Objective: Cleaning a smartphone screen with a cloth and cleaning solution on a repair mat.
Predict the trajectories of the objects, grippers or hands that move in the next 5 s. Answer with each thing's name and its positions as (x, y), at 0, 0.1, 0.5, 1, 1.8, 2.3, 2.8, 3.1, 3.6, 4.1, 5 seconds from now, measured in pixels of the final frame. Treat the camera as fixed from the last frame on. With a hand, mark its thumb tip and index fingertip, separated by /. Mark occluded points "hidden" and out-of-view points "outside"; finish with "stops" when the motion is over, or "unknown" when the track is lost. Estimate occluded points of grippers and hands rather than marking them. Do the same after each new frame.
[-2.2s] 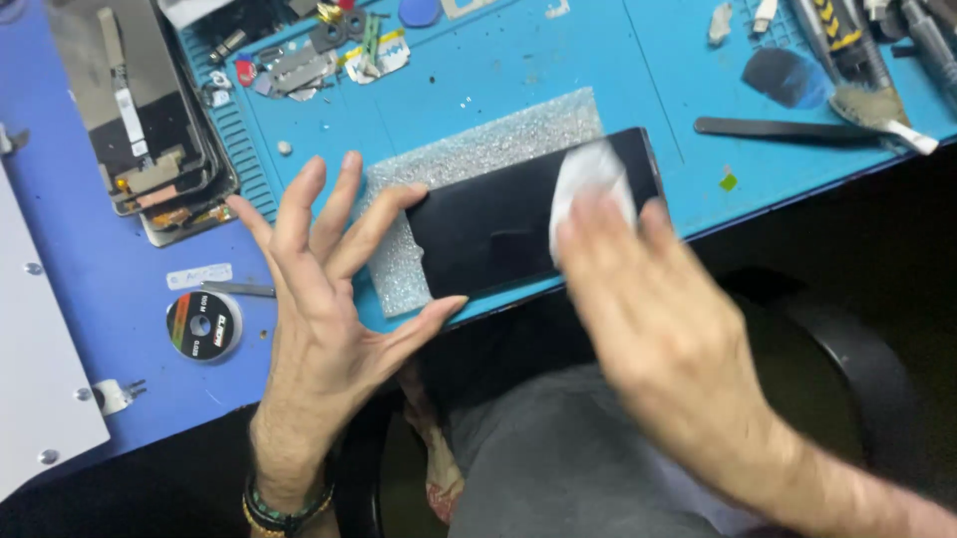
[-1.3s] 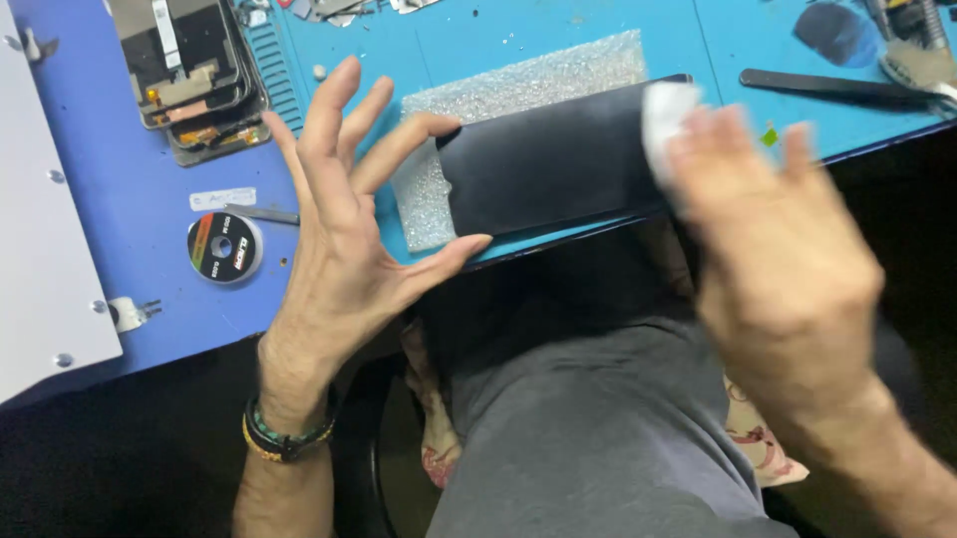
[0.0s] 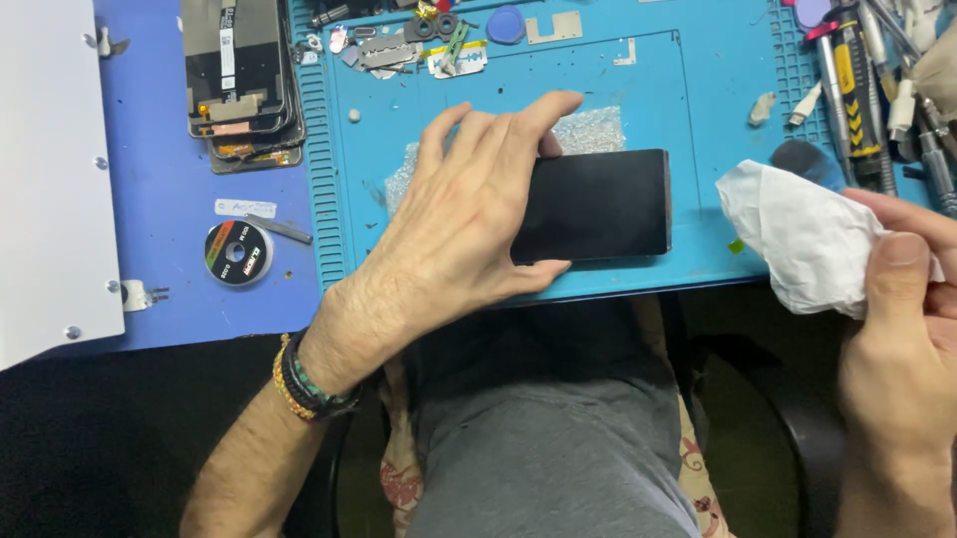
black smartphone screen: (565, 208) (588, 216) (436, 216) (275, 207) (460, 244) (495, 240) (483, 242) (476, 240) (472, 253) (467, 255) (470, 216)
white cleaning cloth: (808, 239) (821, 216) (790, 277) (590, 233) (709, 300) (765, 290) (577, 227) (508, 250) (553, 235) (597, 248) (565, 383)
translucent foam padding sheet: (516, 167) (530, 166) (569, 284) (466, 300) (487, 311) (520, 299) (498, 255) stops
left hand: (564, 272)/(572, 105) (577, 285)/(588, 108) (400, 352)/(328, 42) (264, 396)/(297, 133) (482, 303)/(460, 182) (527, 307)/(502, 155) (502, 294)/(440, 172) (496, 295)/(426, 175) (480, 300)/(425, 185) (502, 345)/(423, 191) (529, 402)/(518, 352)
right hand: (903, 227)/(864, 197) (917, 215)/(883, 181) (864, 208)/(813, 220) (561, 278)/(493, 198) (642, 315)/(652, 233) (742, 289)/(784, 242) (623, 273)/(565, 244) (571, 302)/(501, 267) (583, 307)/(527, 269) (689, 302)/(591, 244) (566, 376)/(564, 366)

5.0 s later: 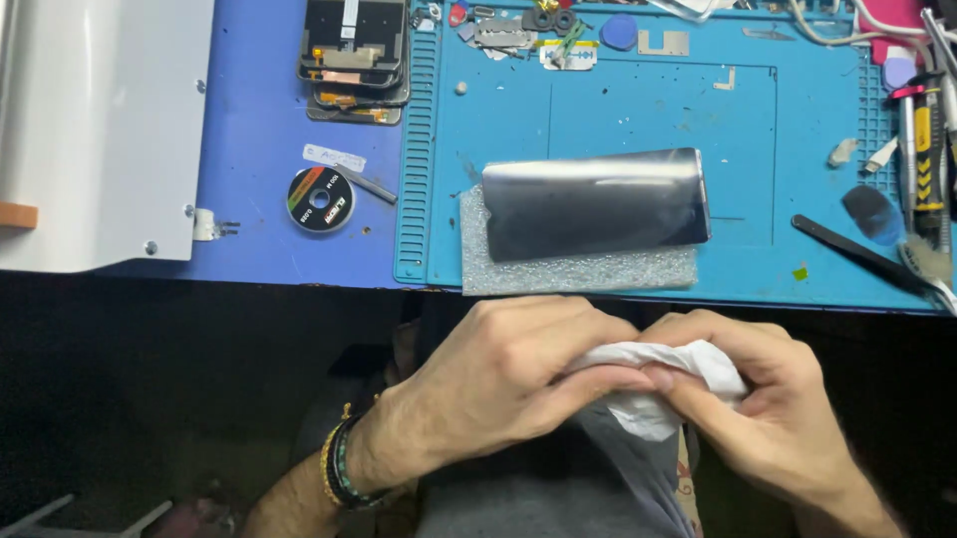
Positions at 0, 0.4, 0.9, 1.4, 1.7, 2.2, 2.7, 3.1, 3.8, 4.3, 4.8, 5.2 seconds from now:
black smartphone screen: (595, 205) (595, 205) (595, 203) (578, 201) (576, 199) (594, 198) (594, 197) (598, 198) (623, 207) (616, 204) (605, 217) (612, 207)
white cleaning cloth: (658, 381) (680, 457) (703, 236) (611, 245) (643, 233) (610, 219) (631, 213) (644, 179) (703, 225) (708, 219) (699, 199) (707, 237)
left hand: (638, 391)/(627, 342) (662, 438)/(676, 416) (582, 271)/(564, 137) (501, 267)/(534, 141) (493, 278)/(528, 136) (549, 261)/(528, 120) (544, 263)/(524, 114) (549, 262)/(527, 117) (643, 260)/(668, 102) (652, 254)/(660, 86) (628, 260)/(661, 110) (631, 262)/(665, 99)
right hand: (646, 377)/(641, 368) (695, 453)/(678, 448) (705, 259)/(708, 275) (642, 275)/(611, 266) (677, 280)/(625, 265) (638, 267)/(599, 228) (630, 244)/(613, 212) (627, 229)/(608, 210) (677, 249)/(666, 231) (686, 228)/(676, 224) (675, 231)/(669, 202) (680, 260)/(671, 235)

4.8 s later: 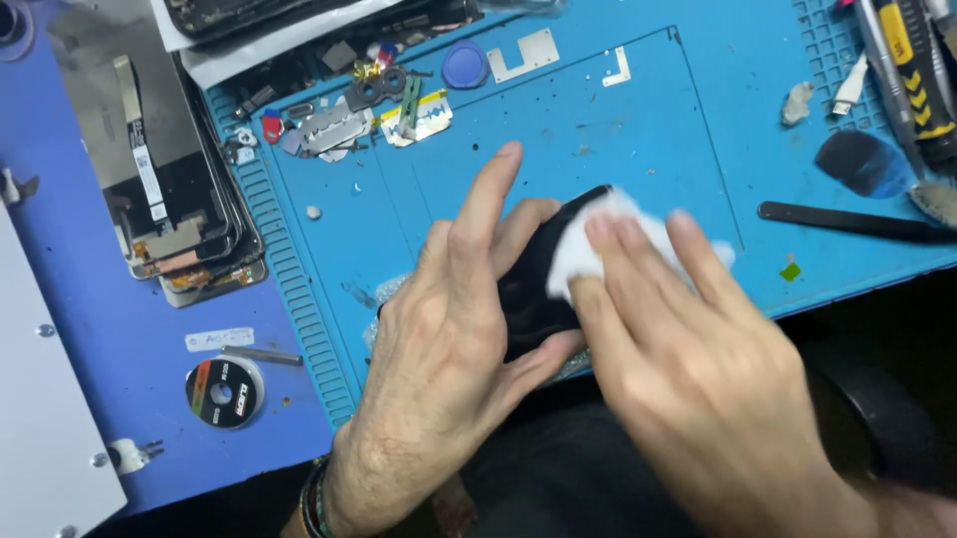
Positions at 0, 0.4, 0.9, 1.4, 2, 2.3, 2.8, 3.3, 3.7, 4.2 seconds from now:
black smartphone screen: (522, 288) (524, 276) (524, 276) (528, 287) (509, 296) (505, 296) (489, 298) stops
white cleaning cloth: (616, 247) (639, 299) (635, 286) (636, 298) (683, 296) (481, 378) (610, 407) outside outside outside
left hand: (566, 330)/(516, 180) (569, 335)/(510, 174) (581, 338)/(516, 155) (575, 341)/(520, 168) (492, 400)/(323, 283) (483, 456)/(294, 298) (483, 505)/(220, 371) outside outside outside
right hand: (599, 302)/(584, 257) (612, 347)/(599, 301) (611, 332)/(596, 296) (623, 340)/(597, 304) (772, 377)/(680, 324) (452, 447)/(453, 421) (649, 461)/(610, 399) outside outside outside

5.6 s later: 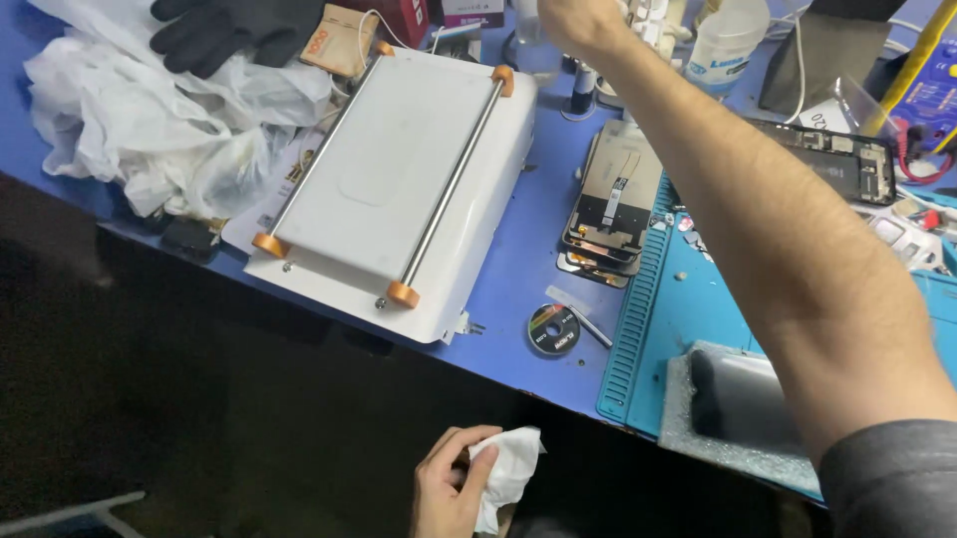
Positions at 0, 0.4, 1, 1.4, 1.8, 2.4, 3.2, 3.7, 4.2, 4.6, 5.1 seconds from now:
black smartphone screen: (770, 407) (770, 407) (770, 407) (770, 407) (794, 399) (798, 400) (811, 406) (809, 407) (824, 404) (806, 408) (813, 405)
white cleaning cloth: (505, 468) (559, 445) outside outside (898, 447) (859, 432) (834, 438) (858, 426) (868, 429) (842, 448) (769, 432)
left hand: (491, 444)/(502, 434) (535, 430)/(531, 427) outside (861, 537)/(844, 484) (804, 450)/(823, 328) outside/(807, 328) outside/(836, 326) outside/(837, 328) (797, 494)/(807, 313) (765, 487)/(780, 321) (741, 448)/(762, 303)

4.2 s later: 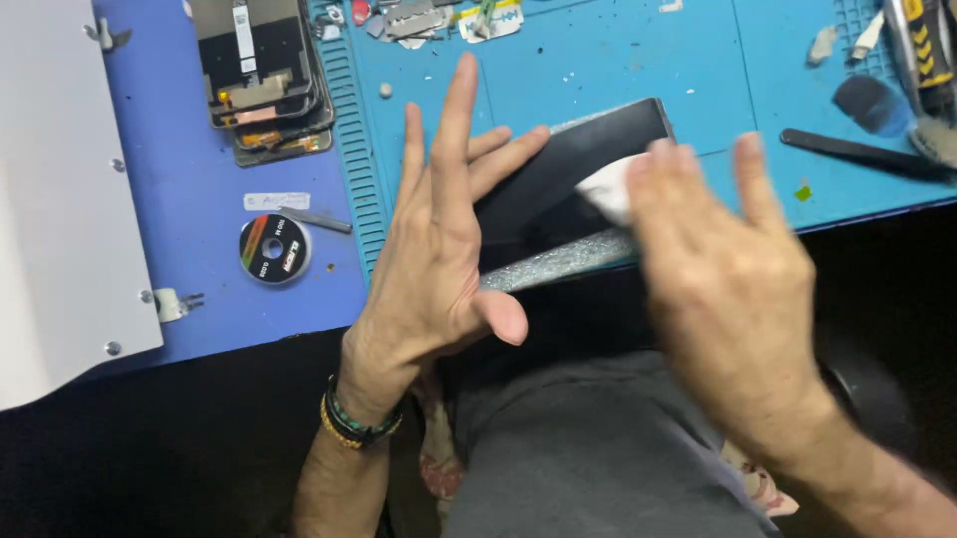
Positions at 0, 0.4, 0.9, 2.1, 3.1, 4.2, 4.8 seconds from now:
white cleaning cloth: (621, 187) (602, 224) (527, 251) (507, 198) (529, 195) (459, 209) (518, 253)
left hand: (513, 344)/(469, 88) (487, 350)/(477, 111) (423, 333)/(440, 100) (416, 308)/(417, 78) (500, 286)/(394, 148) (522, 309)/(340, 143) (510, 312)/(426, 160)
right hand: (663, 224)/(640, 165) (667, 244)/(619, 196) (573, 254)/(533, 231) (540, 229)/(501, 177) (563, 221)/(523, 179) (501, 245)/(435, 197) (570, 284)/(504, 237)

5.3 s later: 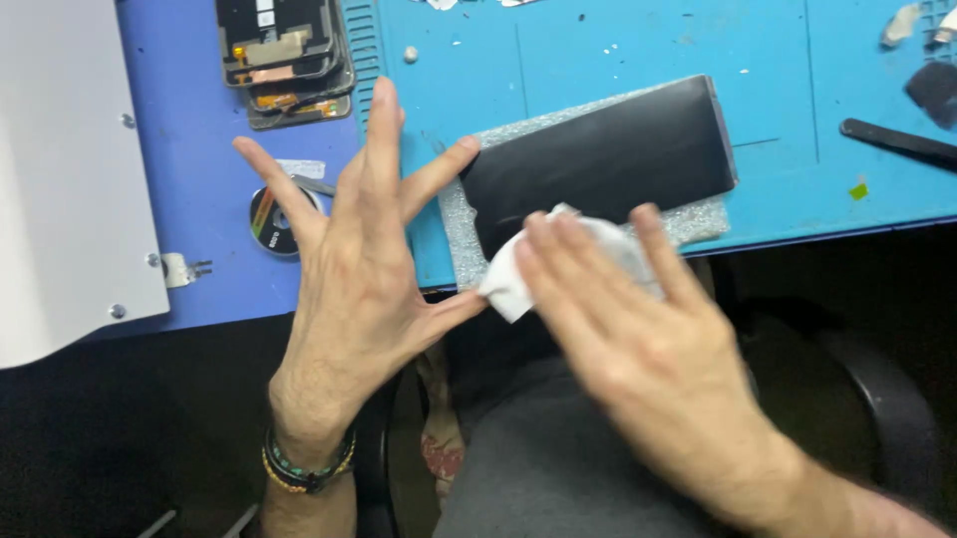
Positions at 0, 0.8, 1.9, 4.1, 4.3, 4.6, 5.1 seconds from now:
black smartphone screen: (598, 169) (628, 162) (583, 177) (583, 177) (583, 177) (583, 177) (583, 149)
white cleaning cloth: (546, 262) (724, 198) (884, 258) outside outside outside hidden
left hand: (540, 300)/(384, 117) (541, 338)/(423, 99) (560, 312)/(474, 114) (239, 241)/(324, 225) (287, 182)/(180, 127) (257, 444)/(311, 323) (274, 362)/(214, 319)
right hand: (577, 307)/(523, 245) (695, 265)/(650, 200) (927, 235)/(866, 221) outside outside (640, 242)/(583, 108) (633, 216)/(573, 76)

